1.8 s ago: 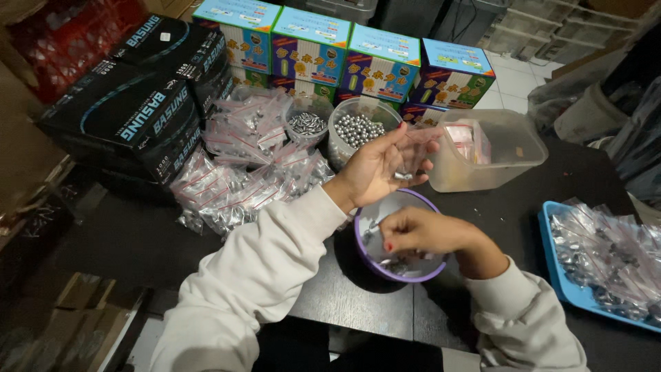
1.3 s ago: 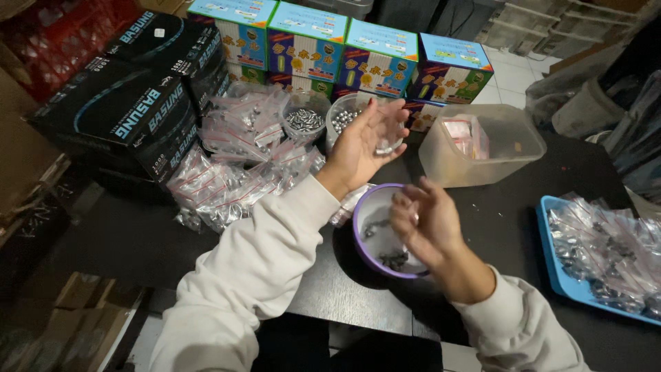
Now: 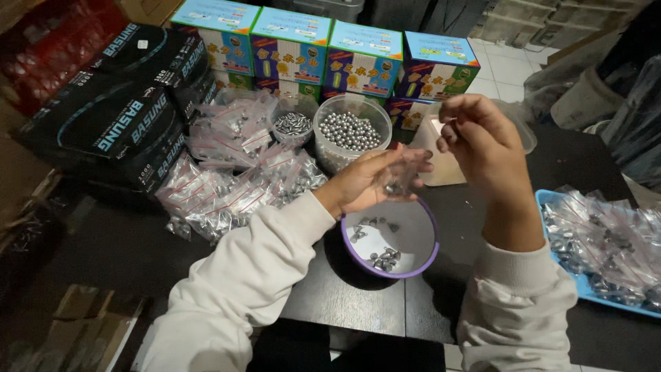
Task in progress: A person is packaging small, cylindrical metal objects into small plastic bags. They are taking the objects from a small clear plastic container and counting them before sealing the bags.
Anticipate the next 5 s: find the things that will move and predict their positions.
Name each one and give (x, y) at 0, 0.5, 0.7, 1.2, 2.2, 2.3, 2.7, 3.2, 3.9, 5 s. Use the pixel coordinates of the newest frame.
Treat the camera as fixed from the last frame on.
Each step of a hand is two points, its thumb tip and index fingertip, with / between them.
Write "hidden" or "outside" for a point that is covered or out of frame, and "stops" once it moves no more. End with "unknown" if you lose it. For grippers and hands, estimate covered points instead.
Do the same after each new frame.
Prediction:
small clear zip bag: (402, 172) (401, 172) (401, 173) (401, 174) (395, 132) (395, 135) (388, 147) (389, 145) (406, 171) (383, 139)
left hand: (400, 143)/(424, 154) (399, 142)/(423, 159) (401, 144)/(421, 160) (403, 146)/(422, 159) (398, 165)/(407, 114) (395, 164)/(404, 106) (374, 127)/(410, 122) (371, 116)/(410, 123) (407, 153)/(430, 152) (370, 111)/(399, 122)
right hand: (456, 126)/(444, 100) (432, 123)/(416, 111) (430, 126)/(413, 114) (424, 132)/(398, 115) (358, 249)/(357, 240) (357, 249)/(357, 242) (362, 242)/(360, 239) (376, 243)/(368, 239) (442, 148)/(430, 147) (384, 162)/(384, 148)

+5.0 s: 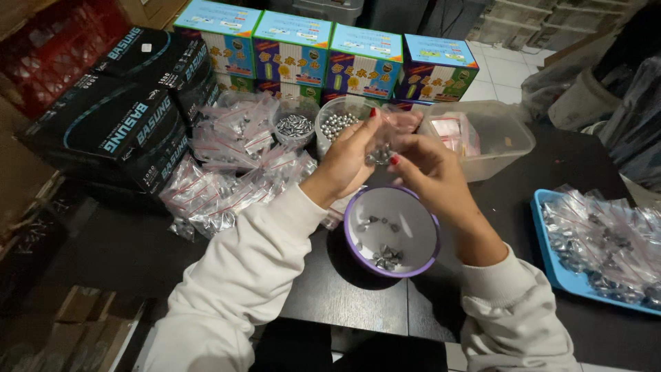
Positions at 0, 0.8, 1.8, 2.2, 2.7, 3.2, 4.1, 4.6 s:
small clear zip bag: (386, 138) (415, 125) (419, 126) (412, 128) (412, 131) (411, 138) (412, 139) (401, 154)
left hand: (374, 111)/(402, 122) (412, 157)/(410, 131) (408, 150)/(410, 126) (407, 149)/(409, 137) (404, 141)/(405, 138) (408, 137)/(411, 140) (403, 136)/(407, 135) (402, 140)/(407, 134)
right hand: (388, 160)/(388, 147) (424, 137)/(418, 137) (427, 137)/(430, 127) (421, 140)/(426, 132) (414, 151)/(412, 144) (404, 164)/(399, 160) (396, 168)/(397, 162) (405, 164)/(404, 158)

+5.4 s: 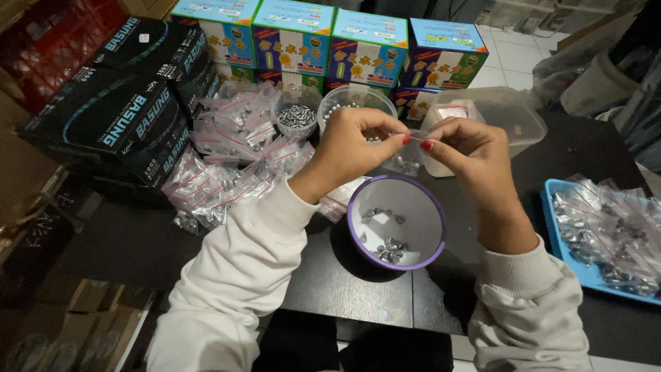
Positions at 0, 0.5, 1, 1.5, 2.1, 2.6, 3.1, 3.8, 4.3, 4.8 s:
small clear zip bag: (409, 153) (406, 157) (391, 171) (246, 204) (216, 188) hidden hidden hidden hidden hidden
small clear zip bag: hidden hidden hidden hidden hidden hidden (339, 192) (392, 166) stops
left hand: (403, 140)/(409, 131) (404, 146)/(407, 144) (390, 160)/(392, 159) (250, 186)/(249, 192) (215, 173)/(215, 170) (323, 209)/(328, 200) (329, 187)/(331, 185) (398, 161)/(399, 151) (380, 162)/(387, 154) (382, 162)/(387, 153)
right hand: (421, 142)/(425, 140) (411, 148)/(413, 145) (405, 162)/(410, 157) (383, 209)/(379, 208) (375, 226)/(372, 214) (379, 224)/(375, 219) (379, 222)/(376, 219) (391, 157)/(394, 145) (382, 161)/(384, 153) (392, 156)/(383, 151)

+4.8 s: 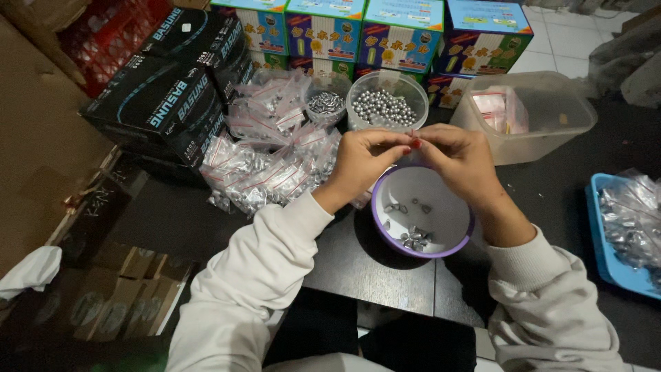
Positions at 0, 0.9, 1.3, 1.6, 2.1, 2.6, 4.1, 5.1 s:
small clear zip bag: (413, 154) (403, 153) (405, 153) (408, 152) (401, 157) (399, 160) (388, 143) (420, 160)
left hand: (408, 148)/(413, 138) (405, 141)/(406, 138) (407, 136)/(407, 135) (409, 140)/(405, 140) (400, 145)/(398, 144) (397, 147)/(392, 153) (379, 120)/(403, 117) (409, 156)/(433, 151)
right hand: (418, 141)/(410, 136) (404, 149)/(402, 136) (409, 141)/(403, 133) (419, 135)/(415, 133) (404, 145)/(403, 140) (402, 147)/(403, 149) (399, 212)/(397, 204) (433, 146)/(435, 129)

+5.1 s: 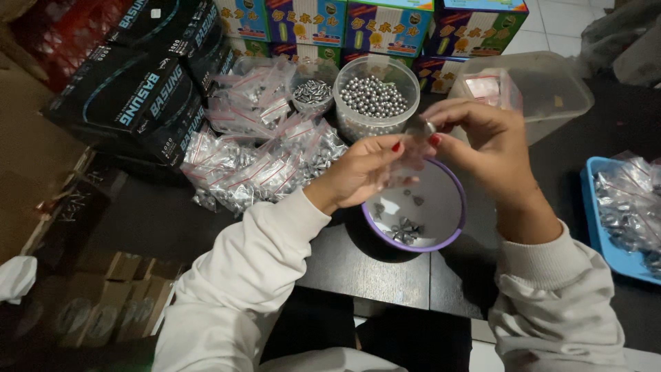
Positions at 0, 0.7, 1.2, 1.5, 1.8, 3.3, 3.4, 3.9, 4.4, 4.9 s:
small clear zip bag: (412, 151) (379, 128) (395, 145) (394, 143) (393, 145) (425, 141) (425, 143) (406, 124) (405, 125) (418, 131)
left hand: (400, 147)/(426, 141) (360, 101)/(395, 97) (381, 128)/(419, 129) (381, 126)/(417, 128) (380, 126)/(415, 127) (420, 126)/(447, 128) (421, 129)/(449, 134) (403, 99)/(428, 103) (403, 98)/(426, 104) (413, 121)/(440, 112)
right hand: (426, 136)/(427, 118) (400, 211)/(387, 196) (393, 217)/(402, 218) (392, 227)/(396, 216) (388, 231)/(395, 221) (458, 119)/(465, 111) (450, 117)/(453, 109) (418, 211)/(409, 197) (397, 211)/(392, 208) (449, 109)/(454, 102)

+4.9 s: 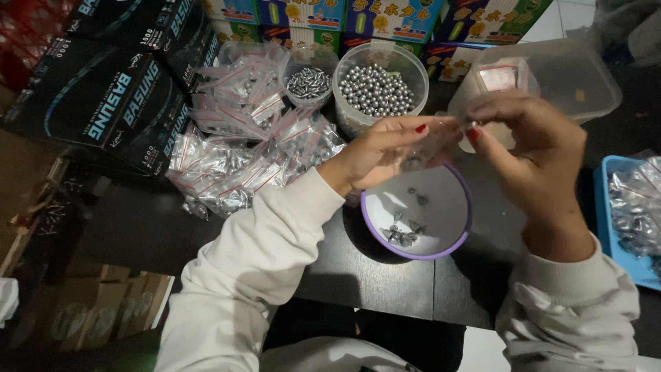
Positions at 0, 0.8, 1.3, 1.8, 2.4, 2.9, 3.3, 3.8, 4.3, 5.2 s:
small clear zip bag: (430, 144) (415, 133) (427, 141) (428, 146) (442, 137) (460, 141) (464, 148) (453, 154) (449, 155) (470, 143)
left hand: (426, 135)/(455, 121) (410, 109)/(445, 106) (423, 126)/(453, 120) (428, 137)/(459, 133) (449, 170)/(454, 132) (448, 173)/(462, 143) (461, 152)/(464, 125) (450, 136)/(450, 131) (448, 135)/(451, 133) (449, 175)/(460, 145)
right hand: (469, 127)/(476, 120) (398, 218)/(401, 220) (464, 127)/(475, 125) (435, 154)/(438, 145) (459, 129)/(466, 130) (479, 126)/(488, 127) (472, 130)/(480, 136) (461, 140)/(466, 141) (451, 146)/(459, 145) (484, 118)/(487, 119)

